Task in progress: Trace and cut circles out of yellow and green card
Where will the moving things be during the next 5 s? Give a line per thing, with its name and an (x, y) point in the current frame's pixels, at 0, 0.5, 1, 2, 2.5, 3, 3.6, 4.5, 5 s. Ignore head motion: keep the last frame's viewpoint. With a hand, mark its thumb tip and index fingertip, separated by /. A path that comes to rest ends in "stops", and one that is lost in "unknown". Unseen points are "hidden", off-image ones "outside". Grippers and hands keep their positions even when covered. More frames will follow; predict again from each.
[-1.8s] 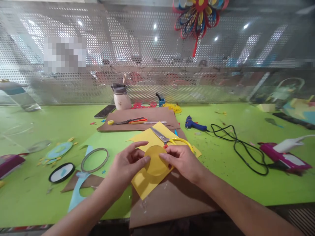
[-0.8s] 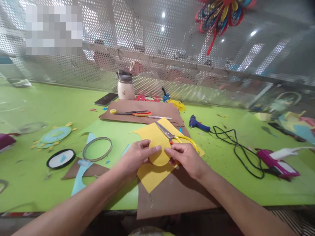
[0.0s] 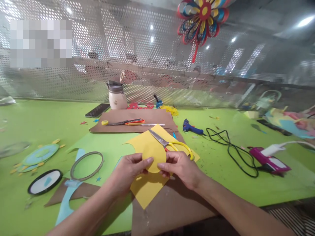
yellow card circle: (154, 157) (154, 159) (156, 167) (162, 175) (164, 178) (161, 179) (165, 174) stops
left hand: (156, 160)/(154, 167) (154, 154)/(152, 165) (156, 158)/(152, 167) (163, 168)/(157, 173) (163, 167)/(158, 177) (161, 163)/(155, 174) (163, 171)/(159, 176) (160, 170)/(157, 175) (160, 169)/(153, 178)
right hand: (157, 165)/(161, 169) (158, 167)/(161, 171) (160, 160)/(165, 167) (158, 162)/(165, 170) (157, 161)/(161, 169) (157, 163)/(163, 170) (160, 162)/(166, 169) (164, 153)/(165, 166) (161, 162)/(162, 166)

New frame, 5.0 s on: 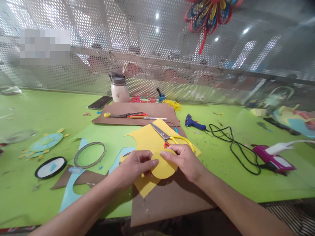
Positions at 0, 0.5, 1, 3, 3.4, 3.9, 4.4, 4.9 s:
yellow card circle: (164, 164) (162, 165) (160, 159) (153, 157) (150, 171) (147, 165) stops
left hand: (159, 161)/(153, 169) (160, 161)/(154, 168) (155, 154)/(150, 164) (156, 151)/(151, 158) (157, 153)/(152, 159) (151, 147)/(146, 154) (153, 149)/(151, 154) (153, 149)/(150, 155)
right hand: (160, 155)/(161, 158) (158, 159)/(159, 158) (164, 146)/(164, 155) (160, 149)/(163, 162) (152, 164)/(161, 175) (151, 169)/(161, 175) (150, 173)/(160, 178) (148, 181)/(157, 180)

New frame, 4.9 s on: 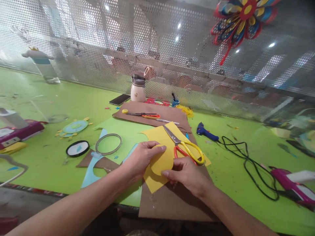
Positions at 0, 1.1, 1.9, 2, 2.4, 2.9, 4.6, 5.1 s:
yellow card circle: (161, 161) (169, 163) (169, 162) (169, 161) (99, 143) hidden (52, 183) (54, 197)
gray metal ring: (108, 144) (108, 144) (108, 144) (108, 144) (108, 144) (108, 144) (109, 146) (98, 131)
yellow card sheet: (167, 147) (167, 147) (167, 147) (167, 147) (167, 147) (163, 152) (178, 136) (178, 136)
left hand: (167, 147)/(163, 153) (173, 156)/(168, 158) (171, 157)/(160, 162) (170, 156)/(160, 161) (91, 141)/(93, 136) unknown
right hand: (160, 176)/(167, 178) (175, 151)/(174, 161) (176, 154)/(174, 159) (177, 153)/(174, 158) (171, 156)/(171, 162) (148, 192)/(152, 190) (119, 145)/(124, 140) (104, 130)/(107, 126)

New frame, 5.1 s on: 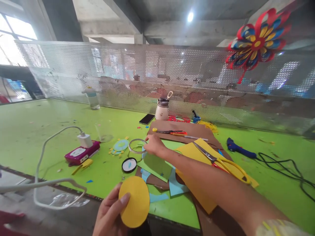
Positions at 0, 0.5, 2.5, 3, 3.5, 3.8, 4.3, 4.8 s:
yellow card circle: (134, 201) (139, 200) hidden (200, 167) (196, 172) (193, 169) (196, 169) (203, 185)
gray metal ring: (138, 146) (134, 137) stops
light green card sheet: (159, 163) (159, 163) (202, 166) (206, 174) (194, 170) (202, 169) (203, 169) (195, 159)
left hand: (133, 194)/(128, 183) (140, 192)/(136, 183) unknown

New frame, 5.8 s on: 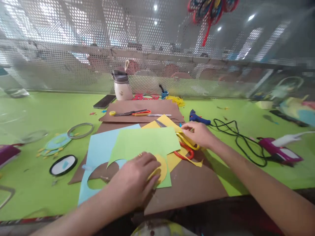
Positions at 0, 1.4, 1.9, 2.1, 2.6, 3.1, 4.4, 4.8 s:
yellow card circle: (157, 168) (154, 158) (156, 156) stops
light green card sheet: (145, 146) (143, 135) (146, 135) stops
large scissors with yellow and red handles: (184, 144) (184, 144) (180, 144) (179, 143) (184, 140) (188, 137) stops
left hand: (159, 173)/(163, 173) (154, 170)/(154, 177) (150, 160)/(150, 170) (154, 162)/(152, 172) (152, 157)/(158, 162) (147, 163)/(153, 146) (151, 163)/(156, 147) (152, 163)/(156, 149)
right hand: (185, 131)/(181, 131) (165, 119)/(165, 116) (178, 139)/(178, 134) (184, 145)/(176, 132) (192, 144)/(182, 134) (166, 164)/(162, 158) (168, 162)/(162, 147) (168, 162)/(162, 147)

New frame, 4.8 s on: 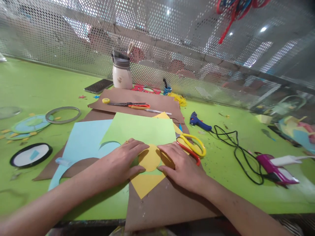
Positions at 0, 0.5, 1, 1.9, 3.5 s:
left hand: (142, 166)/(149, 150) (135, 160)/(151, 146) (138, 160)/(151, 146) unknown
right hand: (161, 167)/(157, 149) (162, 166)/(158, 149) (162, 165)/(158, 149) (161, 165)/(156, 151) (165, 160)/(159, 146)

